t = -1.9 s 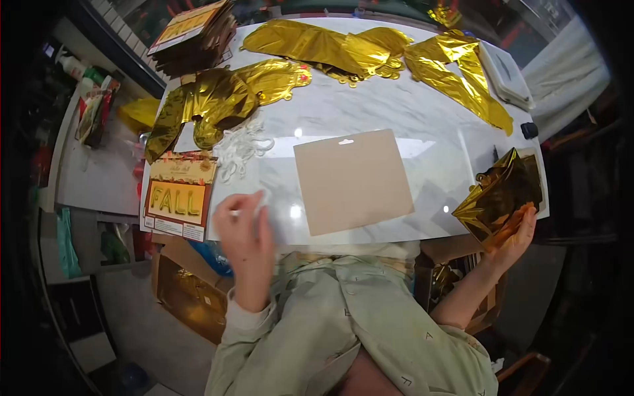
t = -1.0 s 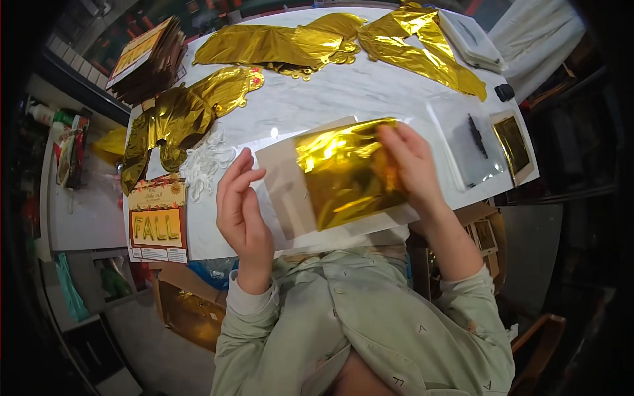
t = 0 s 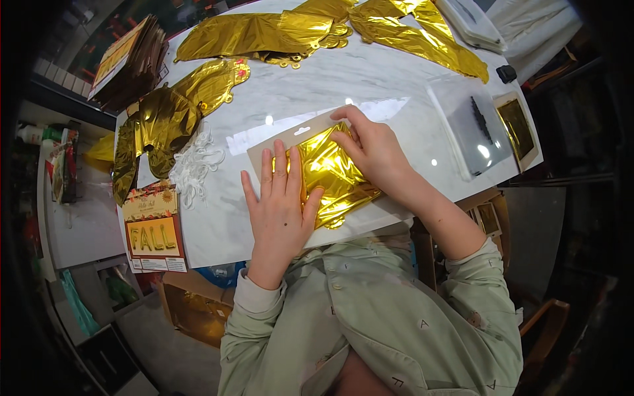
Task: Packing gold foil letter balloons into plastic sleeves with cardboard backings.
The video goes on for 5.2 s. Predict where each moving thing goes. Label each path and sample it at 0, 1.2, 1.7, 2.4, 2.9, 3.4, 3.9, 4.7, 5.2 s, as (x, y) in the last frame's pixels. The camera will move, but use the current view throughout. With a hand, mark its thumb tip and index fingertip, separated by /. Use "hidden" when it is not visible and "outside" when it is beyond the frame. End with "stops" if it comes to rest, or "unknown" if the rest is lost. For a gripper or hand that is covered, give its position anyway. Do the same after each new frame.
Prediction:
folded gold foil balloons: (327, 178) (319, 176) (323, 201) (320, 201) (319, 205) (320, 210) (323, 217) (346, 246) (338, 223)
brown cardboard backing: (317, 172) (316, 167) (322, 194) (325, 197) (326, 201) (328, 205) (330, 212) (354, 244) (346, 220)
clear plastic sleeve: (473, 127) (473, 127) (473, 127) (473, 127) (469, 127) (467, 126) (463, 123) (354, 129) (369, 136)
left hand: (316, 191)/(292, 148) (338, 193)/(306, 142) (344, 230)/(317, 167) (332, 240)/(331, 200) (319, 244)/(325, 206) (320, 245)/(325, 209) (318, 246)/(325, 214) (328, 264)/(345, 253) (326, 256)/(346, 229)
right hand: (335, 135)/(338, 116) (321, 188)/(314, 137) (332, 212)/(326, 167) (344, 202)/(333, 166) (465, 143)/(471, 133) (464, 140)/(468, 132) (482, 130)/(482, 129) (363, 156)/(363, 143) (382, 175)/(356, 166)

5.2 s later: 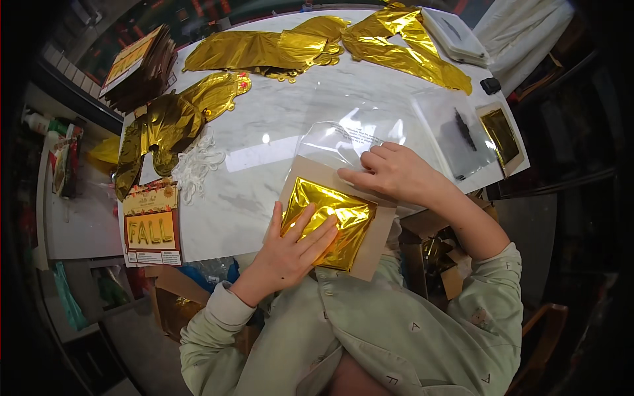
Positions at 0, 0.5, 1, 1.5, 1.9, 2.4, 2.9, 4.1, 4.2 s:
clear plastic sleeve: (355, 141) (347, 137) (348, 135) (347, 138) (350, 139) (350, 139) (341, 143) (349, 161) (350, 161)
right hand: (369, 179)/(344, 170) (375, 186)/(365, 158) (382, 183)/(381, 176) (368, 191)/(367, 180) (360, 184)/(354, 168) (363, 189)/(349, 176) (355, 191)/(342, 178) (373, 203)/(362, 184) (368, 198)/(355, 176)

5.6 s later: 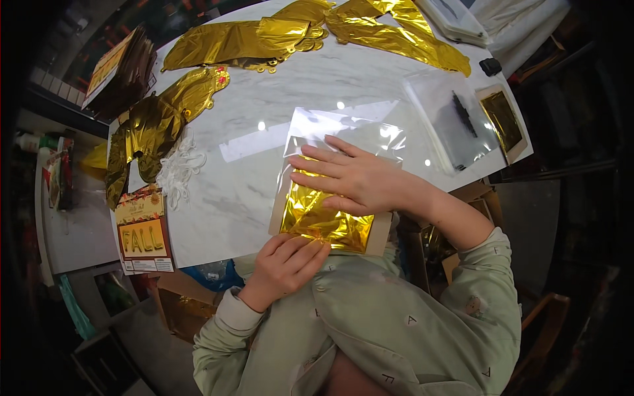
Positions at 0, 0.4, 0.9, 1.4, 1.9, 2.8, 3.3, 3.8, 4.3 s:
folded gold foil balloons: (329, 210) (334, 185) (333, 185) (334, 186) (332, 185) (321, 178) (303, 175) (296, 168) (296, 168)
brown cardboard backing: (332, 203) (337, 183) (336, 180) (335, 180) (333, 179) (324, 174) (303, 170) (296, 164) (296, 164)
clear plastic sleeve: (342, 166) (339, 177) (337, 176) (335, 180) (333, 179) (323, 176) (303, 172) (297, 168) (297, 168)
left hand: (310, 260)/(328, 246) (323, 242)/(334, 226) (325, 233)/(334, 215) (326, 238)/(334, 222) (326, 238)/(333, 220) (317, 248)/(324, 236) (307, 249)/(320, 235) (303, 220)/(300, 188) (302, 215)/(303, 186)
right hand: (323, 203)/(293, 175) (323, 215)/(291, 191) (320, 128)/(317, 110) (310, 140)/(317, 138) (334, 128)/(339, 132) (343, 223)/(342, 214) (332, 210)/(333, 201) (338, 208)/(329, 203) (338, 205)/(332, 203)

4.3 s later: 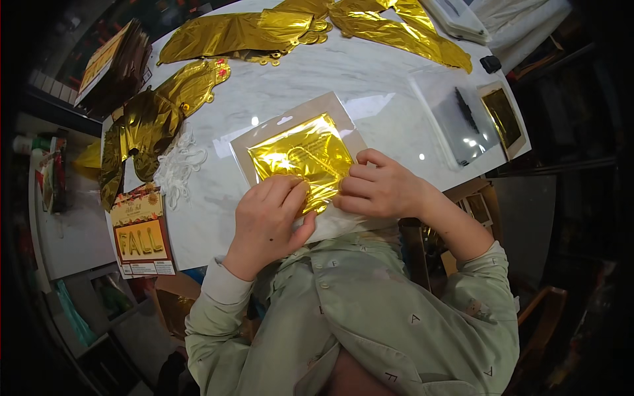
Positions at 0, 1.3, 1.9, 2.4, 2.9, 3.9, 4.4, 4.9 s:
left hand: (309, 213)/(310, 183) (307, 201)/(310, 179) (305, 200)/(309, 177) (307, 199)/(305, 180) (306, 200)/(305, 180) (310, 207)/(311, 183) (313, 213)/(313, 187) (309, 201)/(304, 179)
right hand: (346, 201)/(340, 200) (349, 206)/(327, 197) (337, 209)/(323, 202) (326, 218)/(324, 200) (318, 208)/(328, 204) (322, 213)/(329, 210) (336, 210)/(338, 197) (320, 195)/(318, 149)

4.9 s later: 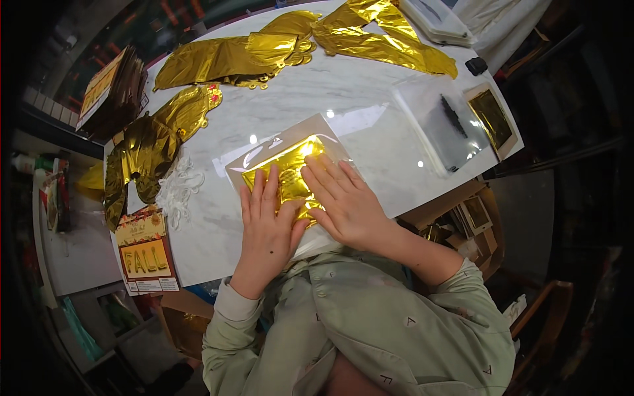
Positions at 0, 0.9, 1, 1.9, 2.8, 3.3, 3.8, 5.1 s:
left hand: (302, 218)/(296, 197) (305, 222)/(289, 181) (309, 219)/(291, 176) (331, 229)/(312, 176) stops
right hand: (312, 211)/(307, 168) (411, 79)/(413, 81) (411, 78)/(413, 78) (387, 204)/(388, 198) (362, 201)/(365, 189) (380, 207)/(379, 199) (376, 231)/(372, 226) (376, 213)/(374, 205)

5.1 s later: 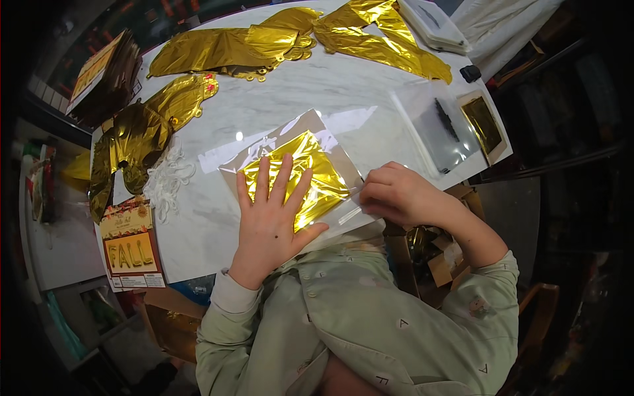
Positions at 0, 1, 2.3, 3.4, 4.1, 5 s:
folded gold foil balloons: (293, 180) (293, 180) (300, 204) (483, 129) stops
brown cardboard backing: (292, 177) (292, 177) (301, 199) (485, 130) stops
clear plastic sleeve: (295, 183) (296, 186) (301, 199) (485, 130) stops
gold foil letter A balloon: (377, 41) (377, 41) (377, 41) (377, 41) (375, 34) (515, 34)
right hand: (369, 211)/(368, 202) (407, 222)/(407, 209) (356, 202)/(359, 190) (468, 93)/(467, 87) (331, 44)/(337, 44) (557, 31)/(553, 27)

